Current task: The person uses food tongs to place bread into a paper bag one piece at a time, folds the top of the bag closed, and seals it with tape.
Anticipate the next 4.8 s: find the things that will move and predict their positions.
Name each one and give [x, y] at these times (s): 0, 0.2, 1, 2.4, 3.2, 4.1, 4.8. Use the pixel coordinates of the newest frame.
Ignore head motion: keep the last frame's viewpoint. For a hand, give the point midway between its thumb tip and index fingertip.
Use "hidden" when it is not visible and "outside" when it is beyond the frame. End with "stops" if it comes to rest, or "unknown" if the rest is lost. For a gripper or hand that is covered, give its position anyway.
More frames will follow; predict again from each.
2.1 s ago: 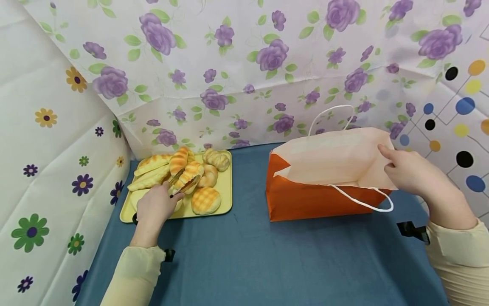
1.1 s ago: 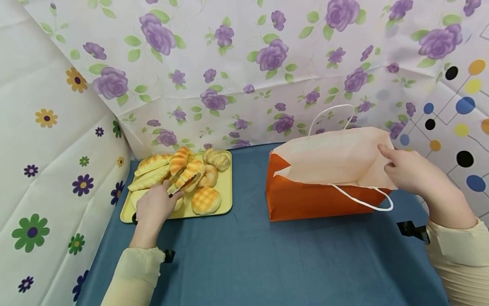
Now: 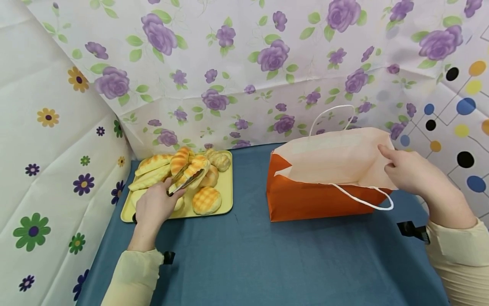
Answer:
metal food tongs: [178, 184] [180, 184] [189, 177] [245, 156] [294, 153] [325, 172] [282, 158]
long braided bread: [193, 172] [195, 170] [209, 163] [278, 143] [324, 148] [345, 175] [321, 186]
left hand: [179, 183] [180, 182] [189, 177] [240, 160] [288, 159] [313, 175] [304, 178]

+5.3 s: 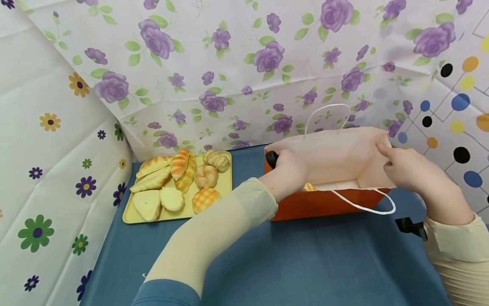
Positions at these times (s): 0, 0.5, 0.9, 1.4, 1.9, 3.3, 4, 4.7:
metal food tongs: [273, 159] [279, 162] [289, 163] [292, 165] [287, 165] [303, 161] [215, 184] [180, 221]
long braided bread: [309, 187] [327, 183] [338, 182] [337, 184] [328, 185] [318, 182] stops
left hand: [291, 177] [303, 177] [312, 178] [312, 180] [309, 178] [300, 165] [213, 186] [178, 223]

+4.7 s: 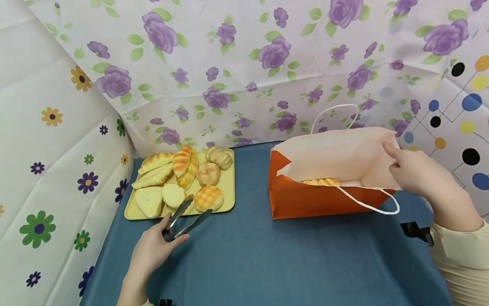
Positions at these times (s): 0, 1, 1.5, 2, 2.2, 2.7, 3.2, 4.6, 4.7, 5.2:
metal food tongs: [182, 219] [191, 210] [193, 210] [191, 210] [191, 210] [189, 210] [190, 207] [201, 187] [203, 185] [231, 173]
round crosshatched bun: [209, 199] [209, 199] [209, 198] [209, 198] [209, 198] [209, 197] [208, 194] [224, 167] [228, 163] [266, 154]
left hand: [180, 221] [188, 210] [189, 210] [190, 212] [190, 212] [188, 211] [187, 209] [199, 191] [201, 188] [229, 176]

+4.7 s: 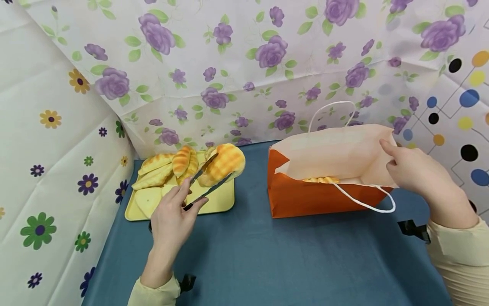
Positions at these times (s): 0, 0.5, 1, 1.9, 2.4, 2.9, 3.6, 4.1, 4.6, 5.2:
metal food tongs: [202, 185] [229, 173] [277, 161] [323, 161] [315, 164] [277, 147] [297, 148] [301, 158] [299, 155] [306, 153]
round crosshatched bun: [225, 163] [263, 153] [315, 149] [350, 164] [330, 168] [320, 175] [346, 174] [350, 176] [350, 177] [357, 176]
left hand: [200, 188] [227, 176] [272, 162] [317, 162] [305, 171] [302, 169] [324, 166] [332, 169] [330, 170] [338, 164]

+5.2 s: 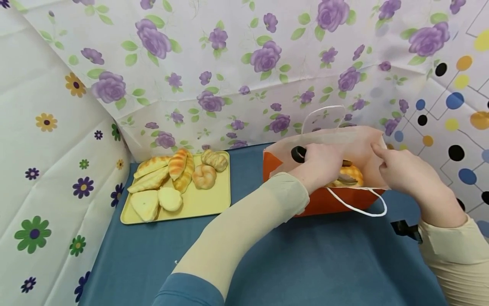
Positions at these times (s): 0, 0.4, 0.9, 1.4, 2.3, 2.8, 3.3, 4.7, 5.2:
metal food tongs: [300, 155] [308, 155] [340, 170] [338, 157] [241, 186] [195, 212] [194, 211] [198, 186] [197, 186]
left hand: [331, 165] [331, 172] [329, 169] [329, 166] [240, 190] [195, 213] [191, 211] [194, 186] [194, 190]

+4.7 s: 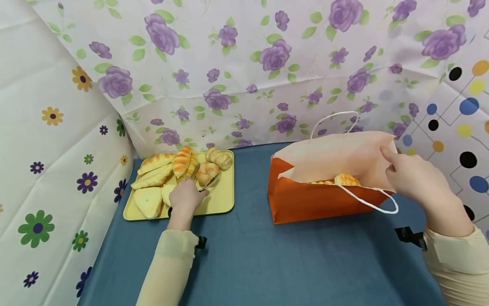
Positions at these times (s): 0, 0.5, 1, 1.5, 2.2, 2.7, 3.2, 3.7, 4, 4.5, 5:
metal food tongs: [202, 184] [201, 184] [200, 183] [199, 182] [203, 181] [206, 181] [211, 173] [218, 167] [225, 166] [245, 165] [267, 167]
knotted bread roll: [208, 174] [208, 175] [209, 175] [208, 175] [213, 173] [220, 168] [230, 157] [242, 147] [253, 147] [280, 148] [304, 153]
left hand: [198, 184] [198, 189] [197, 186] [196, 185] [198, 185] [204, 185] [207, 177] [214, 172] [222, 173] [243, 170] [262, 171]

